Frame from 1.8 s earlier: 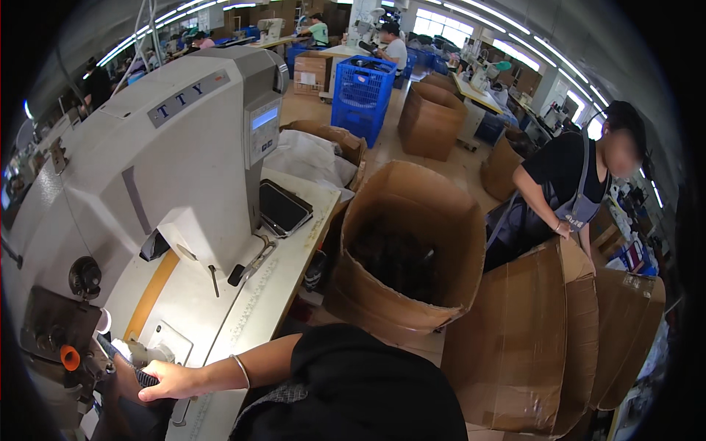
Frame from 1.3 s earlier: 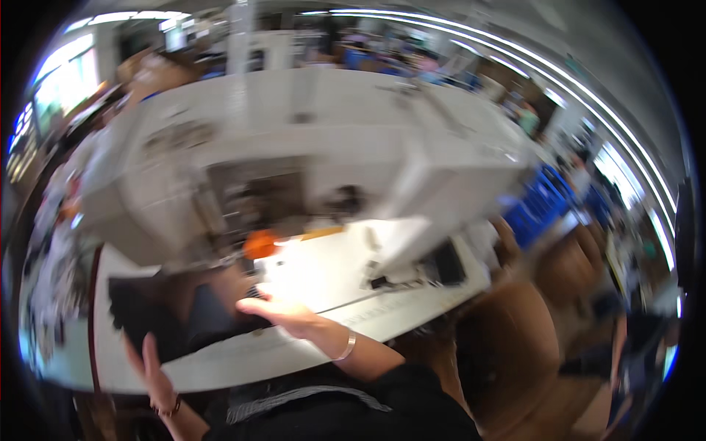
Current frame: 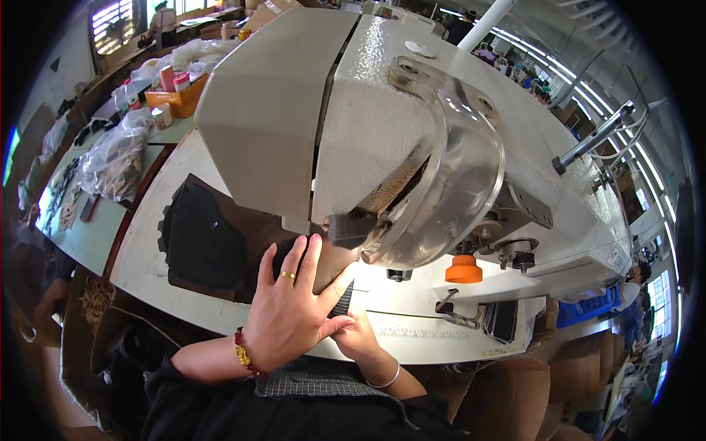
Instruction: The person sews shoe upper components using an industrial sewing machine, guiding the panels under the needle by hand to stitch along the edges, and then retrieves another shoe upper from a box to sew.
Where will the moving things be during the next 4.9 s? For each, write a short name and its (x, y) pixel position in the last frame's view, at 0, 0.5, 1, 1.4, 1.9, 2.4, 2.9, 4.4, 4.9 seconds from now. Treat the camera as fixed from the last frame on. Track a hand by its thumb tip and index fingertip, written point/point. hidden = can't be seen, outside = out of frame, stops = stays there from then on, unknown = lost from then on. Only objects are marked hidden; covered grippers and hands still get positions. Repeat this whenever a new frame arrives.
brown and black shoe upper: (248, 245) (240, 246) (247, 244) (251, 238) (252, 239) (253, 233) (251, 230) hidden hidden
left hand: (347, 322)/(348, 271) (353, 311)/(345, 264) (349, 297)/(340, 261) (340, 308)/(342, 268) (342, 296)/(346, 260) (343, 294)/(349, 257) (342, 292)/(344, 260) (187, 355)/(178, 356) (163, 362)/(146, 360)
right hand: (319, 323)/(315, 298) (325, 318)/(315, 294) (325, 308)/(319, 308) (325, 308)/(318, 298) (327, 302)/(317, 291) (329, 298)/(321, 292) (330, 289)/(321, 280) (411, 377)/(403, 359) (335, 352)/(323, 343)

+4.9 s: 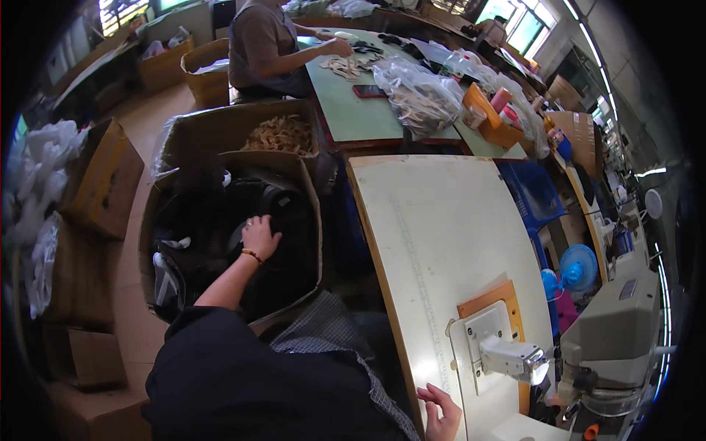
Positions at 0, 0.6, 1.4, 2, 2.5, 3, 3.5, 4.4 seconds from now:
brown and black shoe upper: (270, 215) (266, 200) (475, 287) (506, 277) (522, 325) (511, 327) (505, 328) (494, 333)
left hand: (279, 237)/(269, 218) (254, 189)/(253, 184) (440, 354)/(471, 352) (484, 265)/(516, 249) (547, 320)/(555, 315) (514, 308)/(522, 308) (501, 326)/(528, 332) (481, 347)/(506, 355)
right hand: (434, 404)/(432, 391) (426, 388)/(420, 378) (450, 352)/(451, 342) (485, 383)/(485, 370) (539, 406)/(540, 405) (553, 351)/(557, 353) (549, 352)/(554, 351) (508, 366)/(513, 365)

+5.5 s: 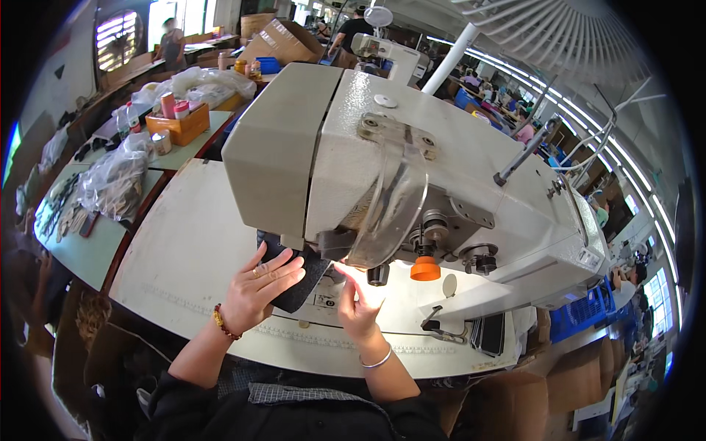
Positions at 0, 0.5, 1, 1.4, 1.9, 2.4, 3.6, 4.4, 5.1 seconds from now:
brown and black shoe upper: (293, 270) (292, 268) (287, 270) (293, 269) (300, 270) (296, 264) (236, 264) (247, 268) (281, 328)
left hand: (271, 288)/(301, 273) (278, 294)/(300, 280) (287, 298)/(302, 288) (288, 291)/(305, 281) (289, 279)/(306, 264) (293, 270)/(308, 255) (311, 286)/(305, 261) (227, 249)/(233, 215) (307, 269)/(305, 270)
right hand: (351, 282)/(340, 266) (353, 285)/(341, 271) (342, 294)/(333, 285) (345, 293)/(333, 281) (346, 291)/(331, 278) (342, 294)/(331, 278) (291, 317)/(291, 310) (298, 302)/(294, 289) (370, 308)/(371, 293)

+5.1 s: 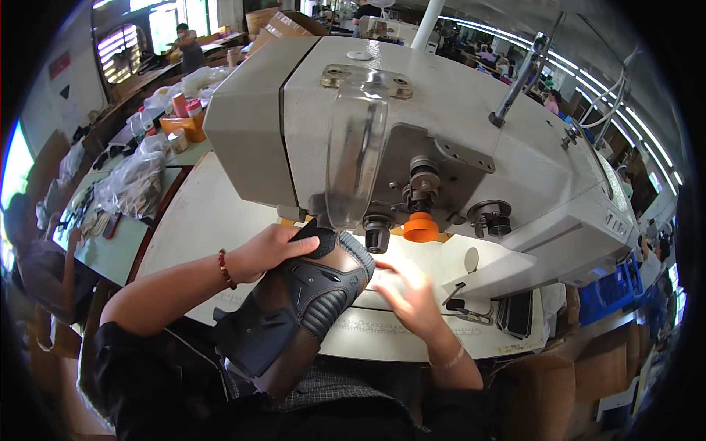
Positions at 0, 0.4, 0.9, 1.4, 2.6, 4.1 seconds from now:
brown and black shoe upper: (296, 309) (285, 310) (290, 310) (294, 315) (284, 298) (280, 274)
left hand: (319, 247)/(320, 249) (328, 241)/(329, 234) (328, 246)/(332, 230) (327, 241)/(328, 233) (314, 240)/(314, 223) (274, 310)/(286, 241)
right hand: (387, 285)/(388, 270) (626, 268)/(618, 257) (634, 255)/(629, 252) (372, 271)/(375, 258) (349, 270)/(354, 260) (329, 277)/(337, 266)

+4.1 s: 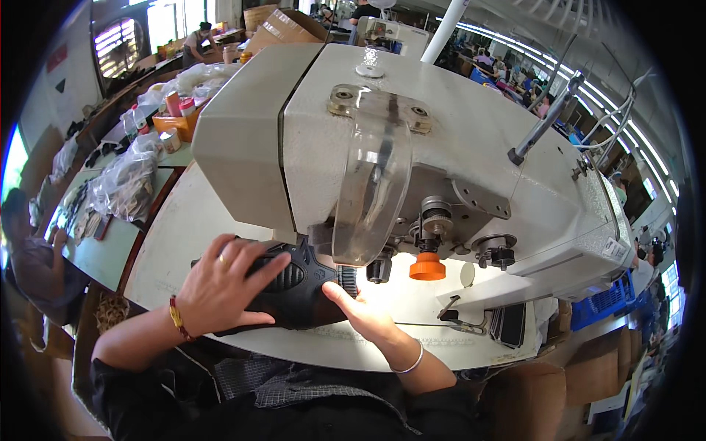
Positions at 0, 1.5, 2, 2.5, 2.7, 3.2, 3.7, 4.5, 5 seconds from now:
brown and black shoe upper: (276, 287) (273, 283) (270, 279) (270, 277) (269, 274) (269, 263) (269, 266) (279, 266) (284, 264)
left hand: (271, 324)/(283, 256) (271, 303)/(286, 277) (268, 294)/(285, 263) (270, 285)/(286, 255) (268, 283)/(285, 254) (266, 290)/(286, 249) (271, 292)/(288, 242) (269, 275)/(289, 234) (267, 252)/(298, 220)
right hand: (325, 290)/(333, 277) (333, 308)/(329, 306) (331, 302)/(331, 309) (331, 291)/(329, 281) (331, 288)/(329, 282) (327, 303)/(324, 289) (330, 300)/(326, 287) (331, 294)/(328, 292) (337, 293)/(341, 288)

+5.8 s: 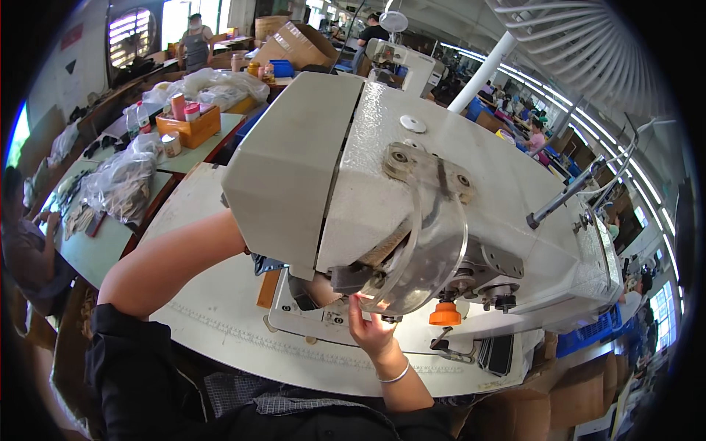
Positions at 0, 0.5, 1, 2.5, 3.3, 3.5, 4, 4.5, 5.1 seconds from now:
brown and black shoe upper: (303, 284) (294, 225) (305, 220) (301, 218) (301, 217) (302, 214) (300, 216) (300, 219) (298, 224)
left hand: (308, 249)/(335, 226) (293, 257)/(299, 228) (296, 270)/(292, 236) (299, 277)/(294, 242) (299, 279)/(293, 242) (300, 278)/(294, 241) (299, 279)/(293, 242) (298, 277)/(292, 241) (314, 305)/(311, 262)
right hand: (358, 300)/(352, 293) (368, 292)/(362, 284) (379, 289)/(378, 280) (369, 292)/(377, 284) (369, 293)/(378, 285) (372, 292)/(381, 285) (369, 293)/(377, 283) (368, 293)/(377, 285) (365, 294)/(370, 277)

